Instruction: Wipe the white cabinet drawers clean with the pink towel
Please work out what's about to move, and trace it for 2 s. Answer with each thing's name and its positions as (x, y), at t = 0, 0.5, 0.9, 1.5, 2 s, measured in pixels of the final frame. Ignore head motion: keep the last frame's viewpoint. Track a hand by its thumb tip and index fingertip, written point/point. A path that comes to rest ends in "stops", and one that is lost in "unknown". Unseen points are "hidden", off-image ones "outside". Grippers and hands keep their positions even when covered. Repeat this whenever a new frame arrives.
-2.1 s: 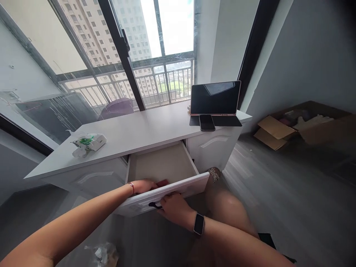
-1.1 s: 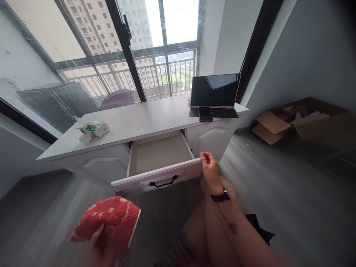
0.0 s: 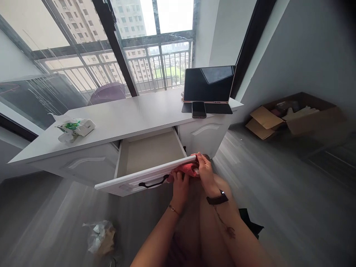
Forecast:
pink towel: (186, 170) (164, 182) (109, 197) (169, 173) (167, 175)
left hand: (184, 179)/(189, 171) (166, 189)/(171, 186) (117, 200)/(117, 195) (170, 180)/(174, 175) (167, 181)/(173, 177)

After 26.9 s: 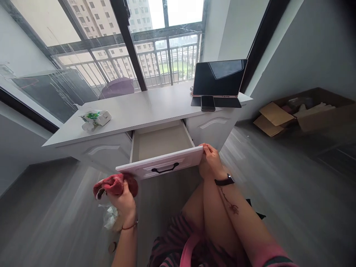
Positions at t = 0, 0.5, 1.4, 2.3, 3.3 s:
pink towel: hidden (161, 164) (179, 170) (155, 167) (136, 176)

